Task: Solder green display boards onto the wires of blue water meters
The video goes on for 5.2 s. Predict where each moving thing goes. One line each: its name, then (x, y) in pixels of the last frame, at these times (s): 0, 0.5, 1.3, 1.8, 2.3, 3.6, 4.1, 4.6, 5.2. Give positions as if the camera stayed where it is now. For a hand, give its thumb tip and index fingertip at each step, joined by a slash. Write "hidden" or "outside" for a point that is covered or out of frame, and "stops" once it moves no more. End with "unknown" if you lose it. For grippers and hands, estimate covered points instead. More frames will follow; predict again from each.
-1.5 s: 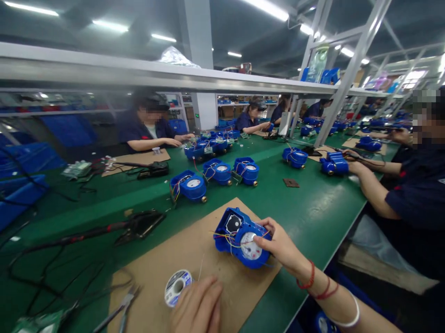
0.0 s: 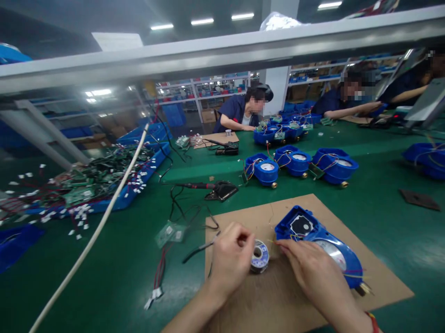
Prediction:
green display board: (165, 235) (180, 234) (212, 232) (252, 241) (258, 250) hidden hidden (250, 252) (255, 249)

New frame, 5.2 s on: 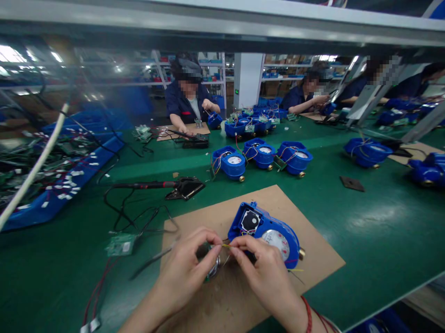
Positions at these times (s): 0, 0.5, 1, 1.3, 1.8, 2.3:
green display board: (207, 256) (209, 258) (209, 263) (211, 262) (209, 264) (207, 266)
left hand: (219, 245)/(220, 247) (220, 250)/(222, 247) (216, 254)/(220, 254) (213, 249)/(213, 254) (213, 257)/(217, 258) (205, 261)/(213, 260)
right hand: (237, 250)/(230, 249) (236, 249)/(230, 250) (240, 247)/(233, 246) (230, 257)/(223, 251) (232, 258)/(227, 262) (223, 262)/(220, 267)

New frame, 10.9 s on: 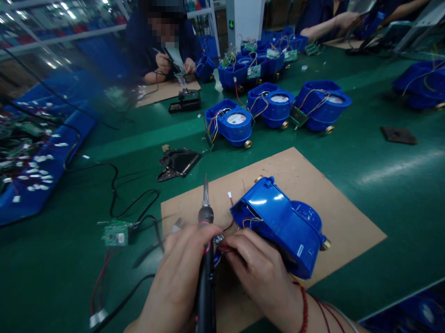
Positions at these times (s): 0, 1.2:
green display board: (216, 246) (208, 251)
black and red soldering iron: (206, 250) (190, 249)
left hand: (207, 249)/(218, 229) (196, 250)/(200, 234)

